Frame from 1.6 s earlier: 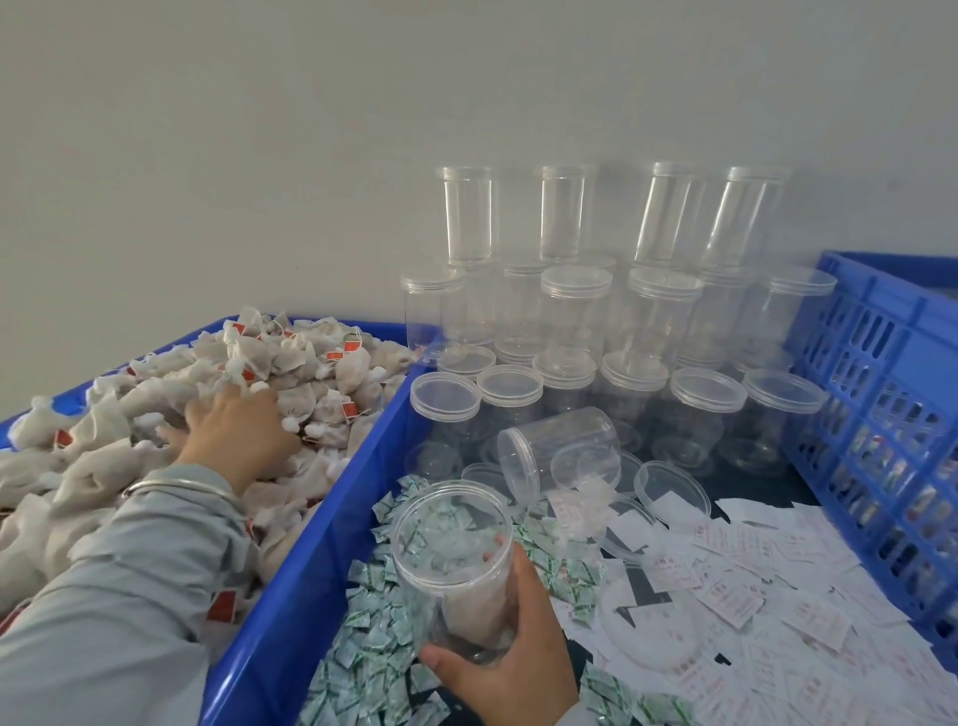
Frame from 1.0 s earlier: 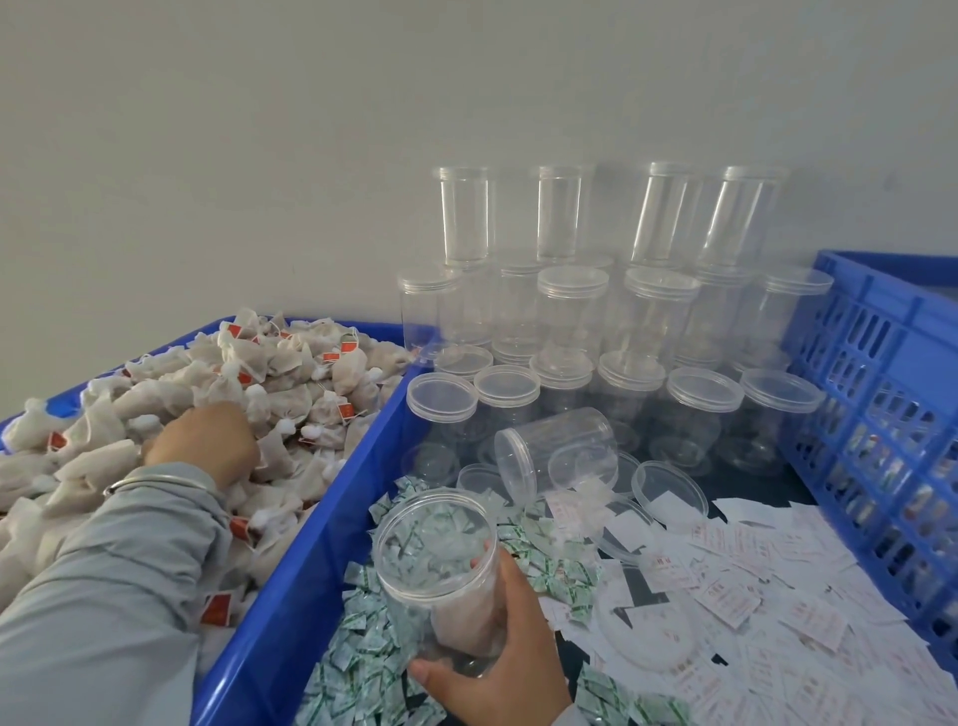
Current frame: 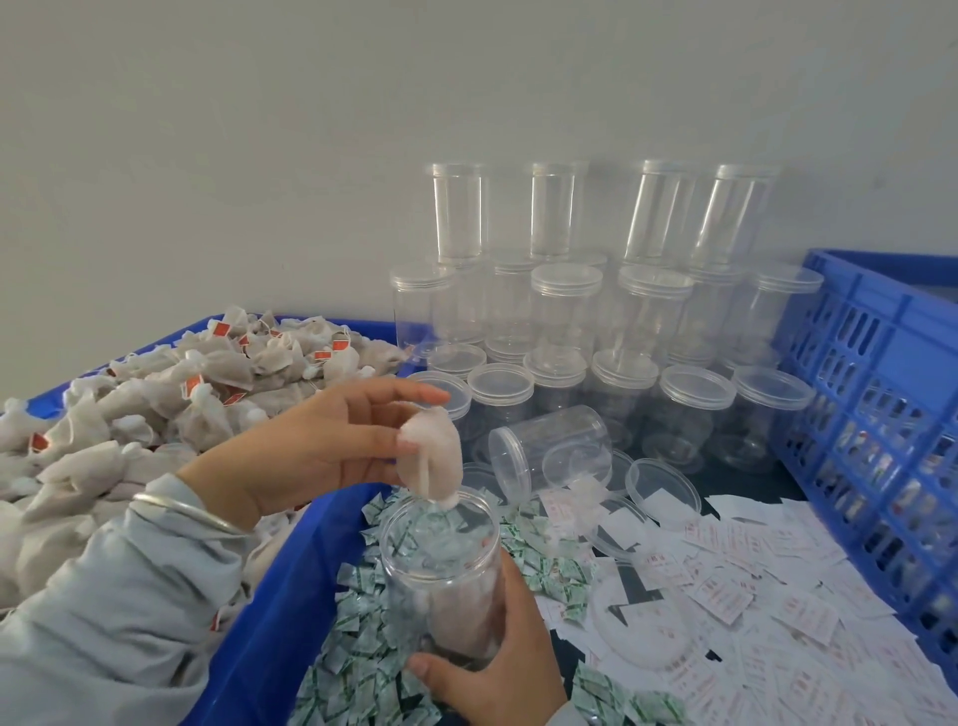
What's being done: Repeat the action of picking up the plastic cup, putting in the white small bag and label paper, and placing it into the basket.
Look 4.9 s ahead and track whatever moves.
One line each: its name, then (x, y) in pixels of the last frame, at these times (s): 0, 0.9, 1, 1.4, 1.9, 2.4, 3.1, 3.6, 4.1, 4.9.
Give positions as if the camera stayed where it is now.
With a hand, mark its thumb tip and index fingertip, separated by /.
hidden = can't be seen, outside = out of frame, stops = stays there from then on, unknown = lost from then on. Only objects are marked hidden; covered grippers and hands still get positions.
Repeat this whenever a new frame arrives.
white tea bag: (430, 454) (463, 601) (463, 600) (461, 600) (460, 602) (451, 608) hidden hidden hidden hidden
white tea bag: hidden hidden hidden hidden hidden (396, 433) (437, 590) (443, 603) (438, 604) (447, 598)
white tea bag: hidden hidden hidden hidden hidden hidden hidden hidden (262, 423) (405, 439)
left hand: (427, 456)/(450, 406) (223, 468)/(213, 440) (221, 462)/(213, 438) (205, 433)/(199, 434) (261, 366)/(279, 361) (317, 321)/(302, 298) (371, 353)/(379, 328) (270, 415)/(284, 399) (242, 451)/(247, 457) (403, 415)/(420, 418)
right hand: (390, 683)/(472, 533) (401, 681)/(484, 531) (401, 682)/(482, 533) (395, 686)/(473, 535) (398, 685)/(475, 533) (386, 694)/(460, 542) (385, 698)/(456, 542) (387, 703)/(458, 547) (389, 700)/(461, 540) (406, 690)/(471, 543)

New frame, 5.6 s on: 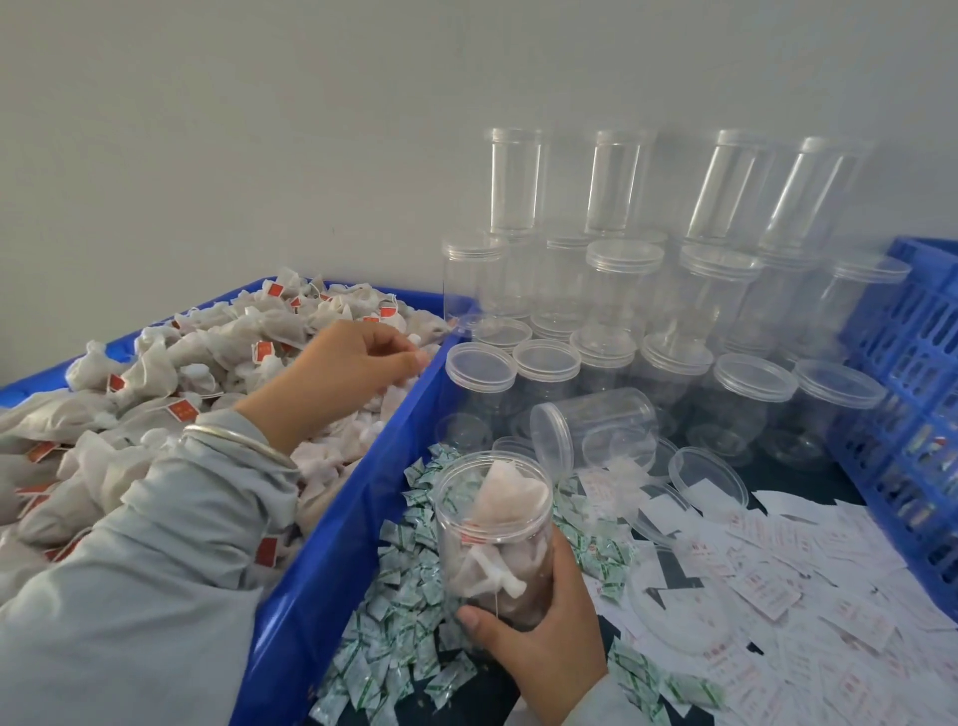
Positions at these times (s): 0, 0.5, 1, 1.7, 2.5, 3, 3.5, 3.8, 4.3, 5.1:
clear plastic jar: (495, 539) (499, 539) (494, 540) (492, 540) (557, 515) (551, 516) (548, 518) (544, 518) (547, 518) (541, 484)
white tea bag: hidden hidden (313, 389) (467, 421) (548, 518) (540, 519) (539, 521) (534, 522) (539, 527) hidden
left hand: (425, 353)/(420, 369) (315, 414)/(301, 397) (279, 388)/(282, 389) (466, 416)/(479, 392) (465, 459)/(478, 465) (425, 530)/(475, 510) (459, 494)/(465, 504) (495, 394)/(507, 394) (569, 482)/(563, 401) (582, 494)/(558, 409)
right hand: (452, 631)/(516, 517) (453, 635)/(522, 508) (454, 637)/(516, 511) (454, 638)/(517, 511) (492, 592)/(580, 500) (488, 591)/(573, 495) (491, 594)/(569, 495) (493, 595)/(571, 498) (490, 594)/(571, 493) (701, 559)/(699, 527)

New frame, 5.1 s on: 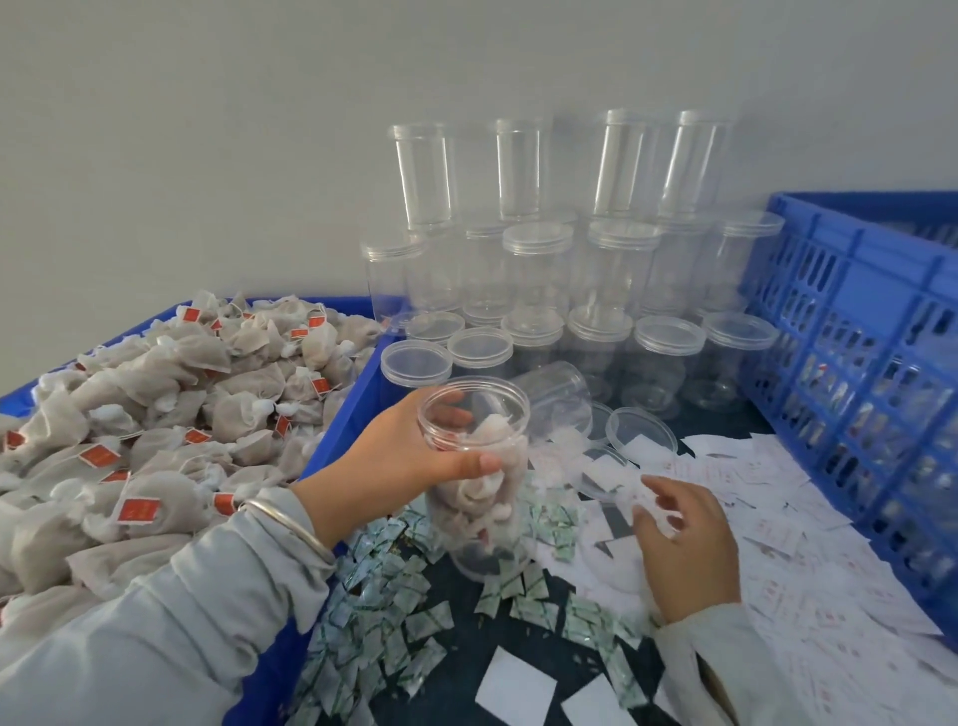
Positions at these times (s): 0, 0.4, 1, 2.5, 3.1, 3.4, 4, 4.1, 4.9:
clear plastic jar: (476, 466) (481, 483) (488, 506) (790, 356) outside outside (923, 356) (936, 351) hidden
white paper label: hidden hidden (608, 404) (811, 302) outside outside (936, 367) (948, 359) hidden
left hand: (510, 468)/(486, 392) (518, 478)/(521, 421) (518, 531)/(501, 426) (891, 426)/(808, 253) outside outside (952, 223)/outside (952, 225)/outside (862, 152)/(879, 138)
right hand: (638, 508)/(632, 480) (691, 536)/(692, 509) (617, 414)/(614, 394) (802, 394)/(785, 381) outside outside outside (945, 345)/outside (855, 187)/(855, 194)

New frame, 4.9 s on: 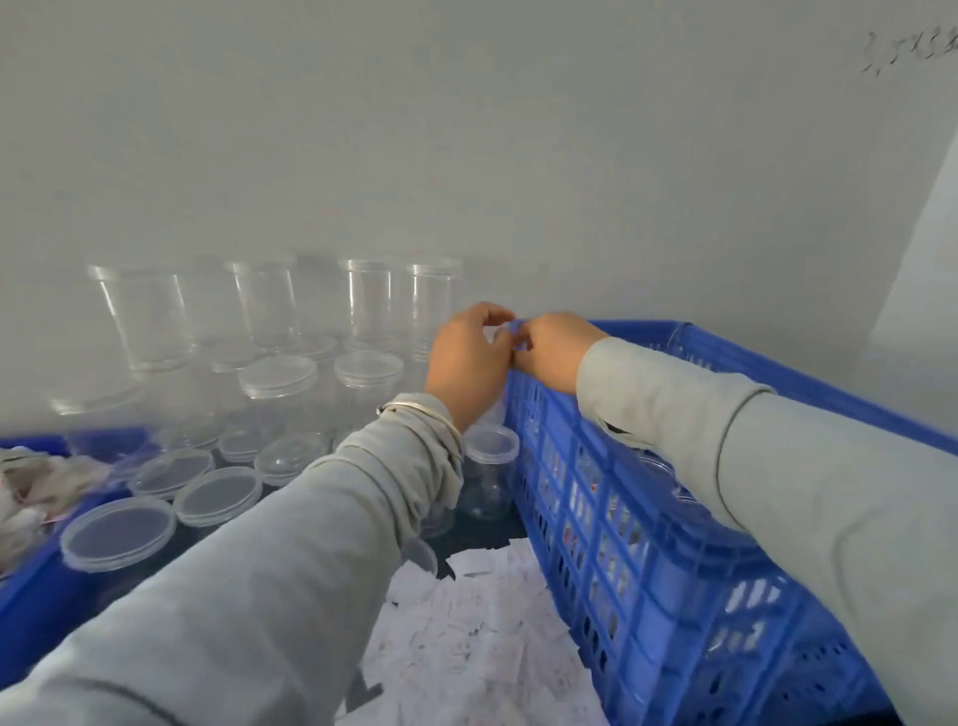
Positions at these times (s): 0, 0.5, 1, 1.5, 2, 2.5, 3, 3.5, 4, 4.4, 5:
clear plastic jar: (370, 404) (370, 404) (354, 405) (274, 506) (194, 701) (224, 693) (262, 672) (265, 660) (336, 612) (310, 626) outside
clear plastic lid: (368, 367) (368, 367) (356, 365) (249, 452) (171, 654) (164, 686) (189, 683) (175, 681) (99, 675) (141, 665) hidden
left hand: (498, 327)/(511, 316) (217, 404)/(228, 389) (178, 512)/(186, 496) (127, 541)/(103, 493) outside/(189, 578) (145, 653)/(172, 631) outside/(234, 603) (184, 619)/(185, 640) (114, 582)/outside (113, 673)/(112, 614) outside
right hand: (503, 351)/(515, 349) (329, 401)/(411, 370) (328, 427)/(399, 401) (228, 576)/(314, 472) outside/(223, 630) outside/(250, 628) outside/(272, 619) (267, 702)/(263, 619) (331, 649)/(341, 592) (296, 672)/(345, 589) outside/(158, 636)

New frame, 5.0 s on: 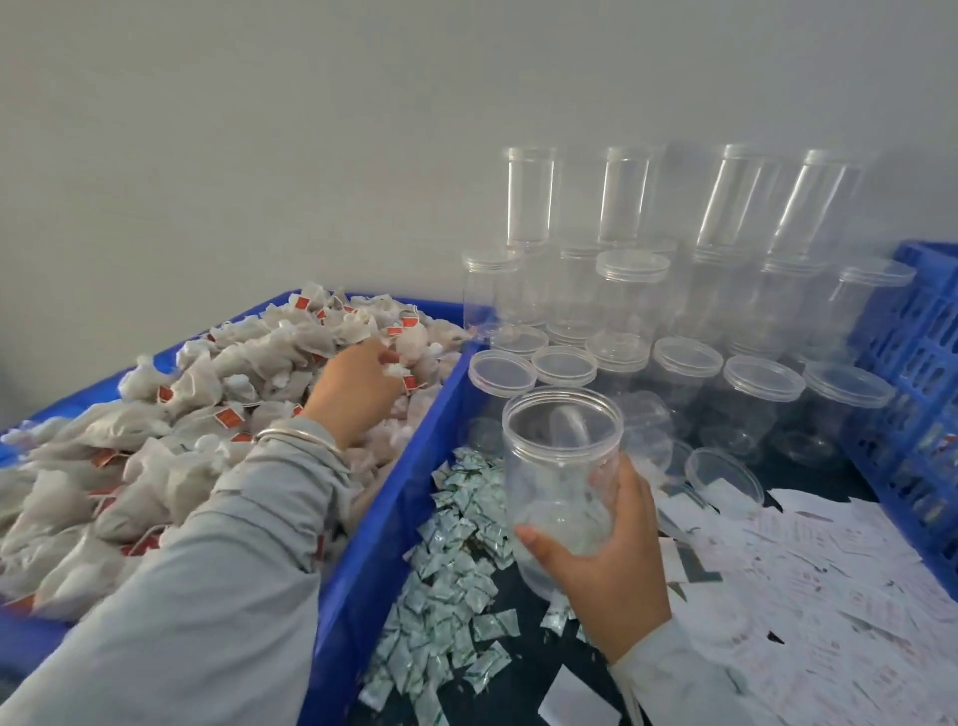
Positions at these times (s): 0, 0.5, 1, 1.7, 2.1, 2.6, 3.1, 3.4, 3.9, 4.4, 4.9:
clear plastic jar: (563, 491) (540, 485) (537, 492) (533, 493) (531, 494) (532, 495) (526, 500) stops
white tea bag: hidden hidden (456, 350) (526, 536) (526, 536) (526, 536) (523, 542) (519, 545) hidden hidden hidden
white tea bag: hidden hidden hidden hidden hidden (406, 374) (480, 415) (503, 470) (523, 528) stops
left hand: (387, 376)/(394, 356) (347, 420)/(347, 427) (431, 339)/(450, 341) (389, 369)/(407, 371) (412, 430)/(410, 416) (407, 367)/(411, 366) (483, 402)/(509, 398) (500, 414)/(520, 397) (359, 368)/(382, 370) (364, 425)/(373, 393) (396, 377)/(392, 382)
right hand: (511, 538)/(591, 442) (490, 555)/(570, 456) (487, 563)/(566, 461) (494, 567)/(568, 466) (493, 568)/(568, 462) (496, 571)/(565, 466) (492, 562)/(553, 467) (489, 565)/(551, 469) (489, 571)/(560, 470) stops

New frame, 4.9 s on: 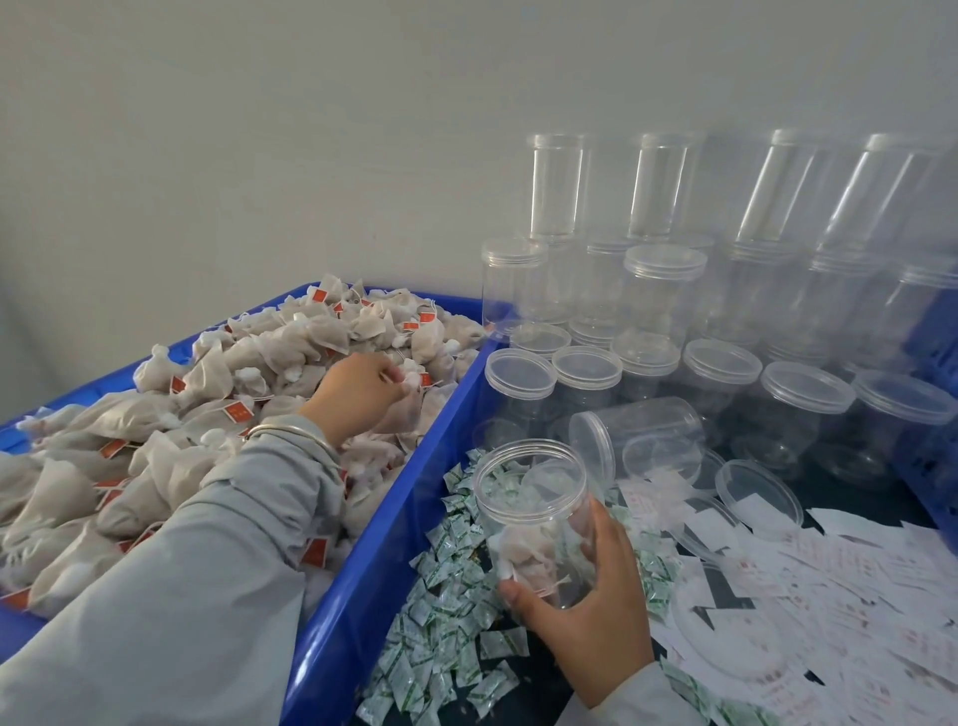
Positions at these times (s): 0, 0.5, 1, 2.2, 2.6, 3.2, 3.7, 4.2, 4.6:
clear plastic jar: (536, 524) (535, 527) (539, 524) (536, 525) (533, 526) (533, 525) (534, 524) (538, 523) (562, 533)
white tea bag: (406, 389) (522, 424) (541, 545) (539, 544) (536, 546) (537, 544) hidden hidden hidden
white tea bag: hidden hidden hidden hidden hidden (500, 411) (530, 506) (541, 549) (569, 535)
left hand: (405, 379)/(401, 384) (498, 392)/(507, 388) (501, 396)/(504, 394) (396, 461)/(400, 450) (358, 443)/(349, 442) (486, 389)/(488, 400) (515, 403)/(516, 428) (386, 380)/(403, 385) (363, 453)/(360, 455)
right hand: (492, 605)/(569, 495) (497, 595)/(566, 489) (497, 600)/(571, 493) (492, 604)/(570, 498) (488, 602)/(568, 498) (494, 602)/(566, 492) (492, 606)/(557, 499) (489, 591)/(568, 497) (520, 576)/(577, 506)

